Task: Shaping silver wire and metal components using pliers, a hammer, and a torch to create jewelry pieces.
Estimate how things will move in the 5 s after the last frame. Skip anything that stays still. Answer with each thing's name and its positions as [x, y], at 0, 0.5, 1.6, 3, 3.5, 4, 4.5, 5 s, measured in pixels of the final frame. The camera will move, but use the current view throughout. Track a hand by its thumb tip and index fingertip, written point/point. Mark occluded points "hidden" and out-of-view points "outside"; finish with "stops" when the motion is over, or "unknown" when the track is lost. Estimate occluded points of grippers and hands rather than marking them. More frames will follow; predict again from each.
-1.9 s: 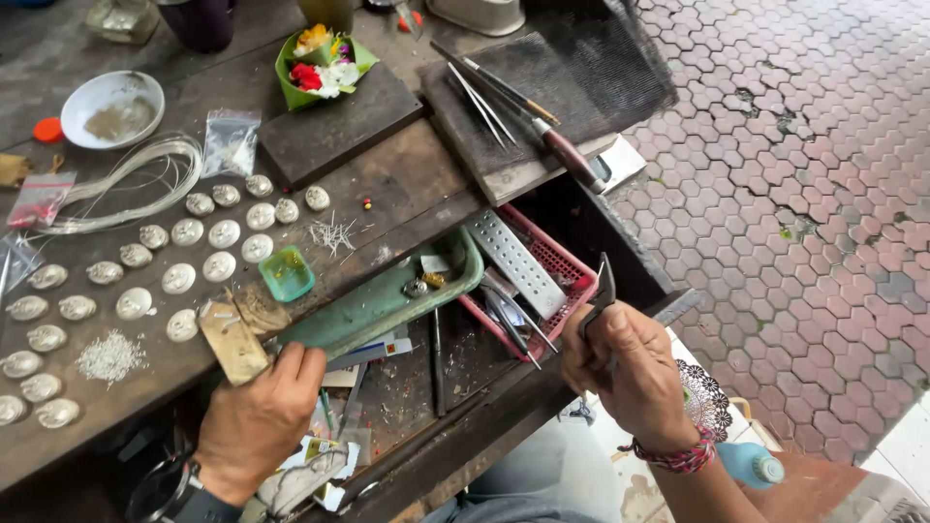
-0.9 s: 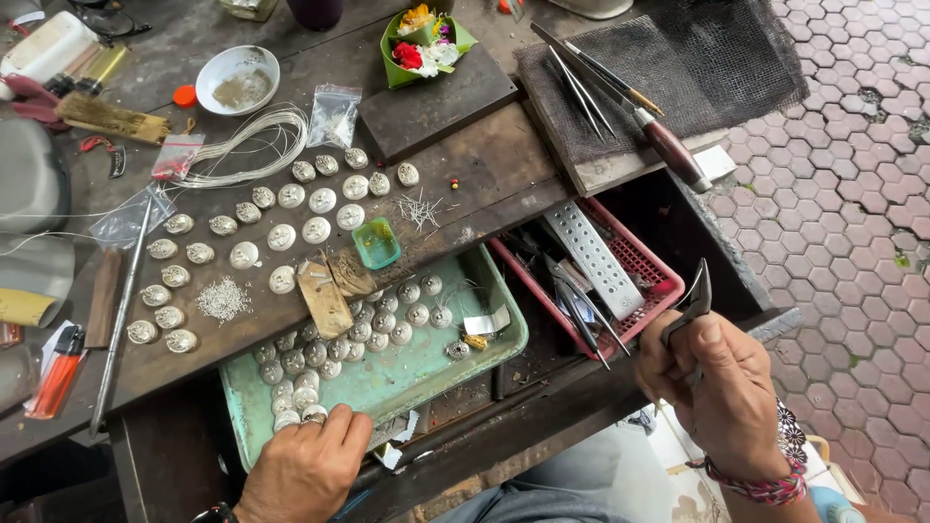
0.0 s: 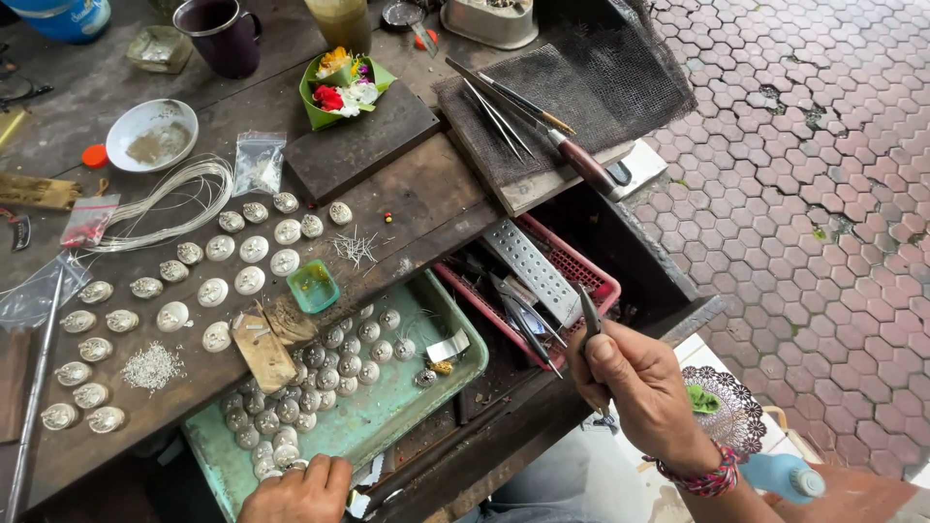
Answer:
steel pliers: [590, 323] [573, 334] [322, 356] hidden hidden hidden [297, 322] [292, 320]
large green tray of silver pieces: [334, 385] [337, 384] [331, 407] stops
left hand: [350, 490]/[329, 479] [379, 476]/[342, 480] [222, 410]/[235, 384] unknown
right hand: [597, 338]/[584, 387] [577, 352]/[575, 391] [333, 376]/[368, 363] [482, 282]/[484, 298] [476, 277]/[482, 291] unknown

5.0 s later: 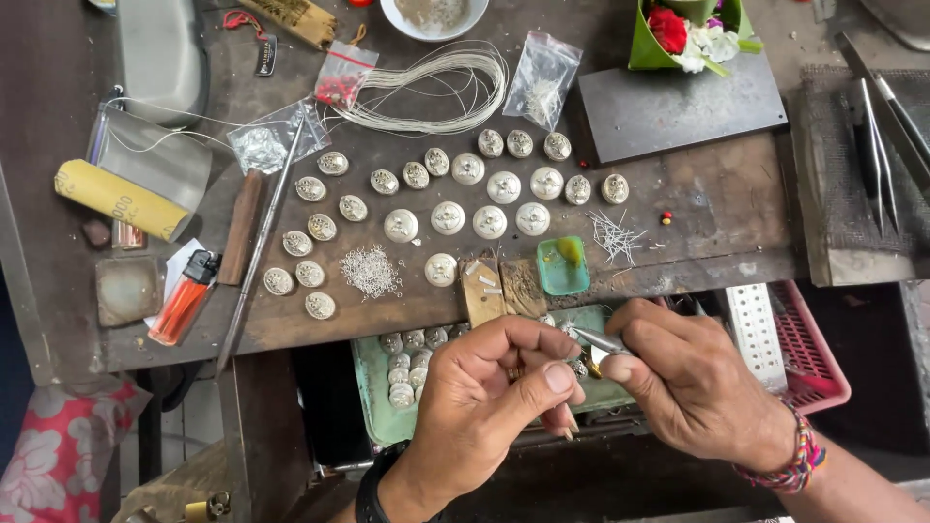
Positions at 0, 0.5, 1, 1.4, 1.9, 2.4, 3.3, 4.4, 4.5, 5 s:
steel pliers: [604, 344] [622, 351] [620, 351] [744, 354] outside outside outside outside outside outside
perforated steel drawplate: [756, 334] [756, 334] [756, 334] [756, 334] [756, 334] [756, 334] [795, 341] outside outside outside
short silver wire: [561, 328] [582, 341] [579, 339] [657, 358] [744, 445] [820, 520] [925, 431] outside outside outside
left hand: [567, 373]/[578, 359] [581, 382]/[580, 375] [574, 376]/[573, 374] [592, 392]/[590, 400] [680, 494]/[669, 501] [803, 486]/[773, 500] [815, 317]/[765, 319] outside outside outside
right hand: [617, 364]/[645, 373] [630, 370]/[658, 377] [628, 369]/[651, 377] [650, 361]/[688, 350] [779, 512]/outside outside outside outside outside outside

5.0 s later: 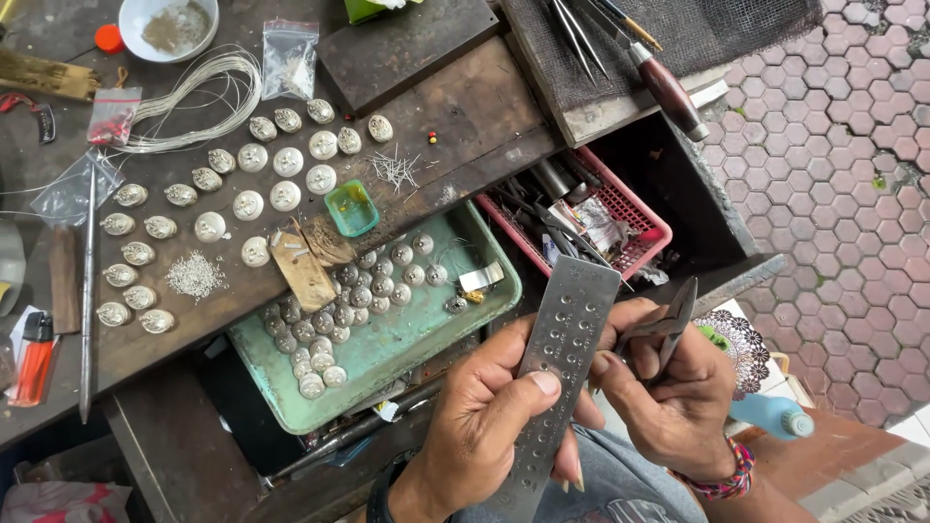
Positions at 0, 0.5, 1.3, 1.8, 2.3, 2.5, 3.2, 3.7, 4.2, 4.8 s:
steel pliers: [673, 321] [667, 319] [607, 402] [596, 389] [594, 400] [590, 394] [580, 404] [548, 405] [528, 417] [529, 420]
perforated steel drawplate: [552, 388] [549, 387] [565, 360] [554, 364] [561, 358] [565, 348] [438, 368] [451, 368] [450, 376] [435, 374]
short silver wire: [594, 389] hidden hidden hidden hidden hidden [546, 339] [511, 339] [487, 348] [472, 380]
left hand: [554, 377]/[597, 337] [556, 366]/[612, 314] [565, 385]/[594, 330] [552, 367]/[573, 370] [552, 386]/[569, 338] [545, 387]/[554, 339] [492, 376]/[467, 327] [489, 375]/[461, 330] [475, 370]/[453, 347] [463, 372]/[433, 343]
right hand: [600, 351]/[623, 369] [592, 355]/[628, 371] [639, 419]/[585, 456] [614, 403]/[622, 454] [618, 408]/[608, 460] [609, 407]/[608, 461] [588, 426]/[587, 439] [551, 424]/[578, 449] [545, 436]/[580, 468] [537, 438]/[528, 488]

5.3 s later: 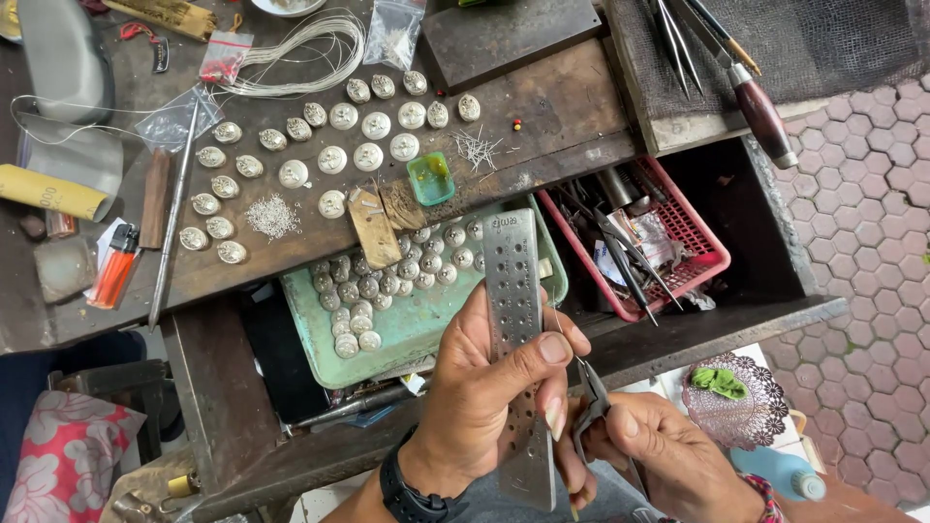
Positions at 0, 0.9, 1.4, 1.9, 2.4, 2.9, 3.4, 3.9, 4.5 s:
steel pliers: [596, 400] [594, 399] [593, 406] [598, 414] [594, 414] [586, 378] [576, 374] [578, 369] [679, 444]
perforated steel drawplate: [519, 357] [511, 345] [500, 347] [510, 352] [490, 332] [487, 344] [482, 347] [487, 345] [531, 377]
short silver wire: [564, 331] [570, 364] [565, 361] [545, 331] [548, 334] [572, 348] [562, 347] [562, 342] [593, 356]
left hand: [564, 342]/[539, 314] [566, 344]/[532, 312] [554, 347]/[521, 302] [551, 338]/[533, 299] [547, 333]/[520, 299] [552, 338]/[511, 312] [540, 338]/[505, 316] [544, 335]/[510, 311] [582, 353]/[559, 329]
right hand: [618, 415]/[562, 449] [609, 415]/[625, 467] [618, 422]/[556, 440] [623, 421]/[636, 478] [621, 429]/[628, 476] [598, 405]/[572, 419] [587, 401]/[598, 430] [584, 390]/[595, 416] [613, 382]/[621, 372]

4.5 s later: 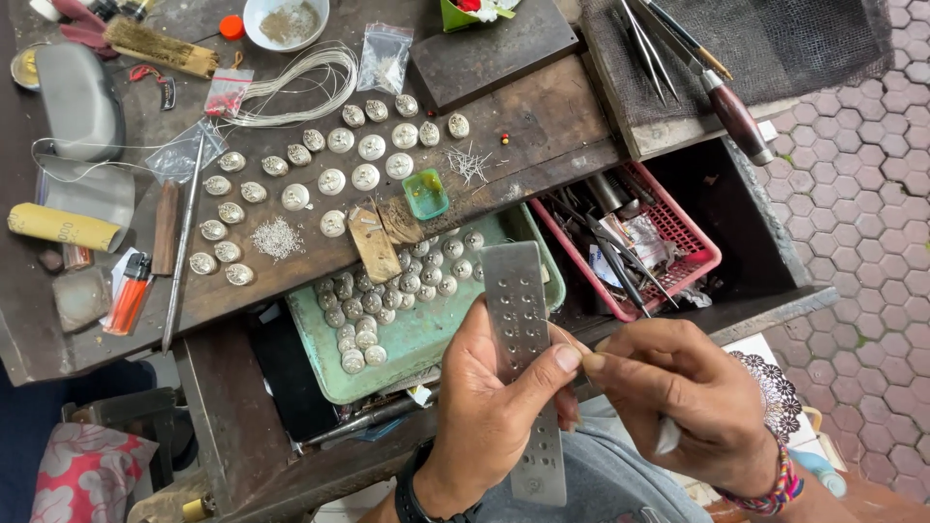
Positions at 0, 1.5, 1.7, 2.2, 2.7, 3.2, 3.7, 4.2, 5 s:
steel pliers: [668, 429] [676, 357] [677, 360] [679, 342] [670, 343] [626, 409] [611, 397] [608, 392] [613, 388]
perforated steel drawplate: [525, 372] [538, 366] [541, 374] [562, 382] [564, 366] [556, 345] [581, 348] [579, 350] [592, 346]
short silver wire: [583, 349] [598, 357] [587, 359] [601, 391] hidden hidden hidden hidden hidden
left hand: [571, 345]/[549, 325] [542, 351]/[562, 316] [542, 365]/[573, 309] [561, 371]/[607, 333] [568, 363]/[590, 344] [555, 363]/[578, 333] [573, 378]/[600, 337] [570, 367]/[599, 354] [584, 368]/[590, 343]
right hand: [604, 374]/[610, 363] [617, 361]/[608, 354] [605, 362]/[616, 345] [601, 361]/[635, 339] [619, 359]/[645, 321] [657, 434]/[659, 463] [636, 406]/[633, 454] [633, 403]/[613, 450] [639, 403]/[642, 452]

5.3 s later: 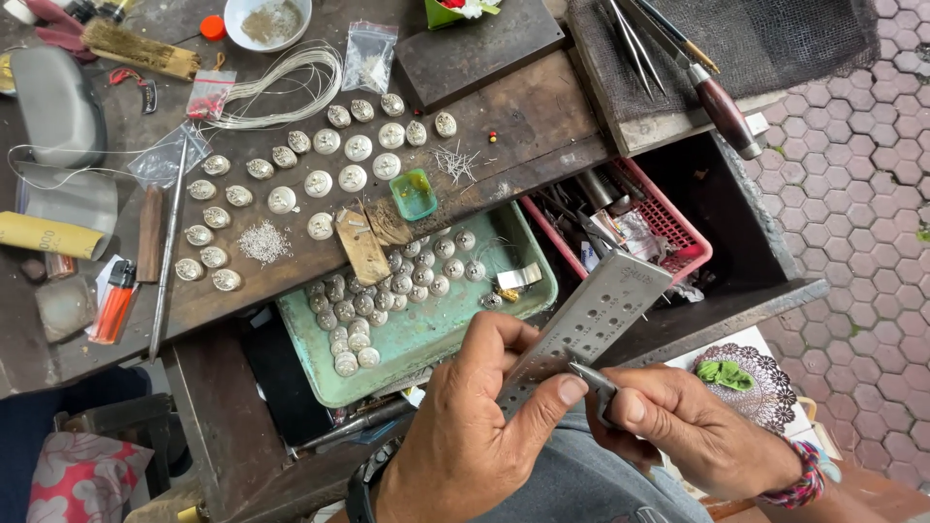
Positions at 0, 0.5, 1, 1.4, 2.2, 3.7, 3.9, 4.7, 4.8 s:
steel pliers: [600, 386] [598, 394] [593, 391] [558, 355] [739, 361] [649, 352] [624, 356] [572, 344] [570, 345]
perforated steel drawplate: [573, 346] [577, 336] [587, 336] [556, 293] hidden [605, 194] stops
short silver wire: hidden hidden hidden [510, 287] [721, 299] [634, 300] [603, 306] [525, 318] [522, 317]
left hand: [572, 383]/[541, 358] [557, 366]/[547, 332] [545, 365]/[541, 333] [479, 302]/[480, 305] [130, 296]/[156, 307] [629, 265]/[640, 265] [592, 279]/[604, 284] [528, 344]/[526, 353] [527, 344]/[523, 356]
right hand: [625, 404]/[624, 453] [616, 411]/[592, 467] [608, 408]/[593, 458] [574, 373]/[577, 431] [746, 377]/[754, 428] [669, 351]/[678, 409] [646, 360]/[661, 415] [580, 372]/[587, 391] [582, 374]/[599, 393]

